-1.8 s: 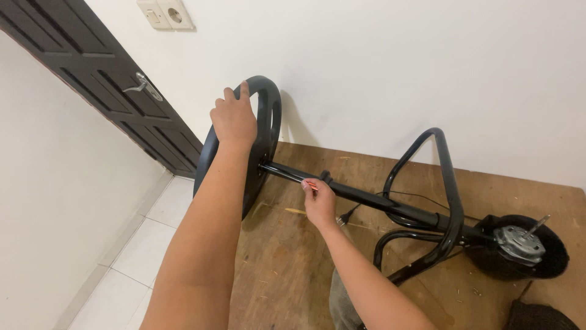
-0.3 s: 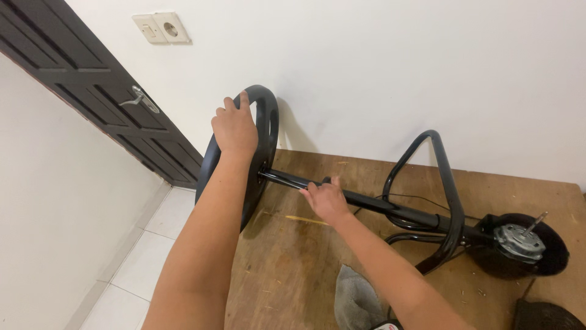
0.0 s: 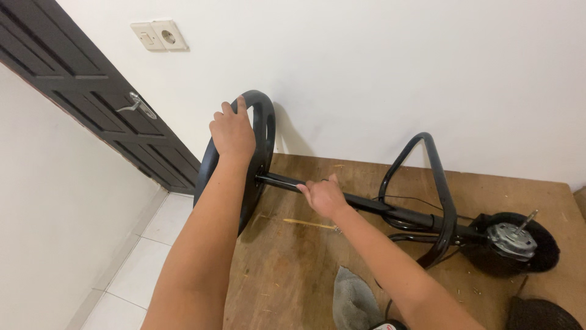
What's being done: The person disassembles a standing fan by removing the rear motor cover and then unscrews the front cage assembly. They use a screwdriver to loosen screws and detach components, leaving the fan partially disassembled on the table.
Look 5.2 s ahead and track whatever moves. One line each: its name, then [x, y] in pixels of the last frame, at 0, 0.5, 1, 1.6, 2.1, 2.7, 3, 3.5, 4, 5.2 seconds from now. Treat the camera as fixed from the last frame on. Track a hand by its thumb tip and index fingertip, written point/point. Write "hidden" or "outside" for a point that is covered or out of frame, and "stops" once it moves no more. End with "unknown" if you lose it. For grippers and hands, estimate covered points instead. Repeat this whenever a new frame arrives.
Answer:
right hand: [301, 186]/[311, 195] [294, 192]/[302, 186] stops

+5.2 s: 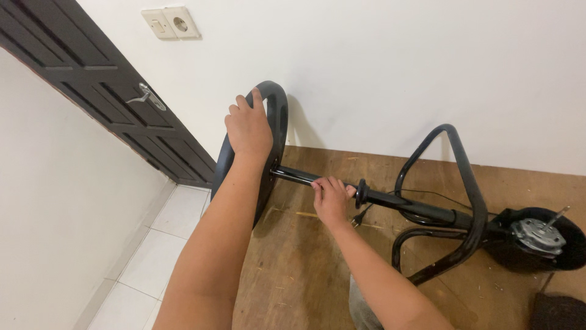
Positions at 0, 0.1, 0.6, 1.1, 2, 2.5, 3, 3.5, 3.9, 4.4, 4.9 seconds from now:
black standing fan body: [369, 195] [368, 196] [340, 194] [340, 194] [362, 197] stops
long orange-handled screwdriver: [309, 182] [312, 183] [398, 153] [505, 225] [446, 280] [449, 278] [449, 271] [440, 272] [443, 274] [445, 269] [451, 265]
left hand: [256, 127]/[250, 90] [258, 125]/[250, 89] [401, 104]/[402, 102] [511, 242]/[509, 242] [448, 288]/[448, 289] [449, 288]/[449, 286] [450, 283]/[450, 286] [443, 283]/[441, 285] [445, 285]/[445, 286] [447, 282]/[447, 284] [452, 274]/[452, 277]
right hand: [315, 183]/[316, 185] [316, 183]/[318, 185] [407, 175]/[396, 168] [539, 232]/[530, 230] [474, 238]/[482, 236] [475, 236]/[481, 236] [472, 233]/[478, 235] [473, 233]/[478, 234] [470, 232]/[476, 235] [475, 236]/[479, 236] [484, 236]/[486, 233]

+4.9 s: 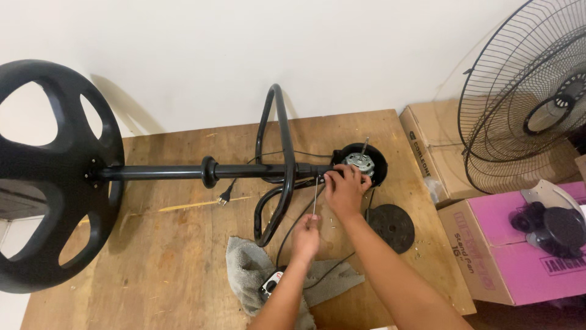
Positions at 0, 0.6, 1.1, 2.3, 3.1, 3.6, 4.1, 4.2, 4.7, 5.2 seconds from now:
long orange-handled screwdriver: [314, 209] [321, 208] [323, 209] [325, 211] stops
left hand: [315, 216]/[317, 219] [322, 216]/[328, 217] [324, 217]/[329, 218] [328, 221]/[335, 222] [326, 219]/[334, 221] [327, 220]/[335, 221] [325, 218]/[333, 221] [326, 218]/[334, 220] [326, 218]/[335, 220] [327, 215]/[335, 215]

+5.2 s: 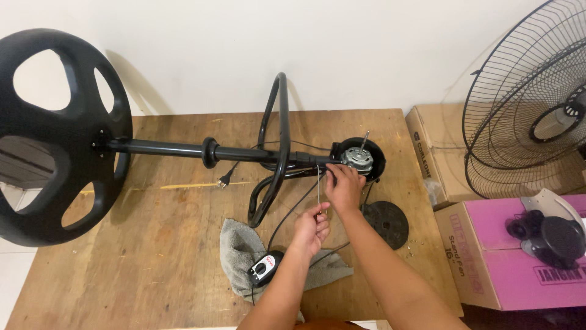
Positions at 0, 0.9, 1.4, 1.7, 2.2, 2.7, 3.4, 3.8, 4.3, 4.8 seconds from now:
left hand: [319, 206]/[327, 206] [318, 202]/[319, 205] [317, 208]/[326, 214] [324, 211]/[329, 219] [324, 214]/[329, 217] [319, 209]/[328, 214] stops
right hand: [328, 173]/[328, 165] [317, 181]/[319, 182] [319, 181]/[320, 181] [319, 181]/[318, 185] [317, 186]/[317, 188] [327, 168]/[331, 161] stops

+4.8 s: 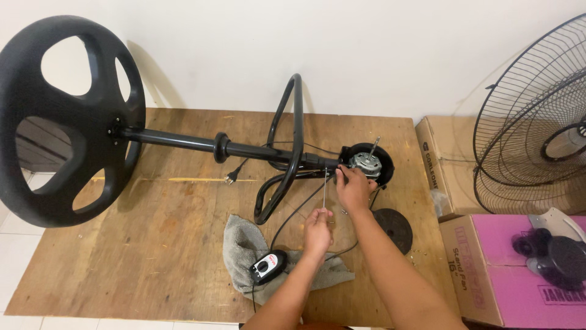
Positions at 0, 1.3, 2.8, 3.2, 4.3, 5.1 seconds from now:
long orange-handled screwdriver: [324, 203] [326, 200] [336, 214] [324, 212] [319, 211] [329, 209]
left hand: [323, 210]/[331, 216] [333, 212]/[323, 204] [336, 212]/[338, 218] [320, 212]/[332, 213] [326, 219]/[320, 219] [328, 216]/[335, 219]
right hand: [337, 171]/[339, 167] [321, 188]/[324, 193] [325, 177]/[333, 170] [325, 174]/[333, 171] [331, 169]/[334, 171] [336, 161]/[336, 158]

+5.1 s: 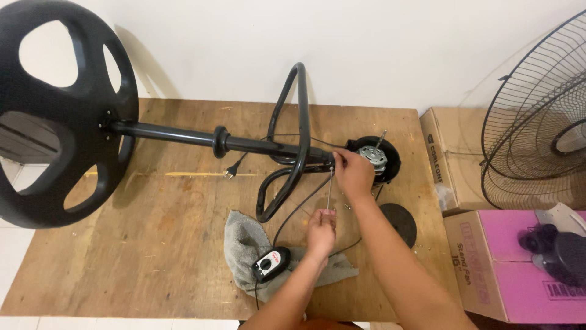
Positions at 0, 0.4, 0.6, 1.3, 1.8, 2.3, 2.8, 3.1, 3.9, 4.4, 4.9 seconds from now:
long orange-handled screwdriver: [329, 204] [329, 198] [329, 198] [331, 198] [331, 198] [332, 196] [332, 197] [338, 201] [341, 201] [336, 204] [345, 198]
left hand: [328, 211]/[334, 214] [330, 207]/[336, 208] [330, 206]/[337, 208] [332, 206]/[338, 207] [332, 206]/[338, 207] [333, 206]/[339, 206] [337, 202]/[340, 204] [337, 205]/[344, 200] [349, 204]/[342, 201] [326, 196]/[346, 206] [343, 207]/[352, 207]
right hand: [336, 155]/[336, 151] [335, 151]/[335, 147] [334, 152]/[334, 146] [335, 151]/[335, 147] [334, 151]/[336, 147] [334, 151]/[335, 146] [334, 151]/[336, 147] [334, 152]/[336, 147] [327, 161]/[337, 164] stops

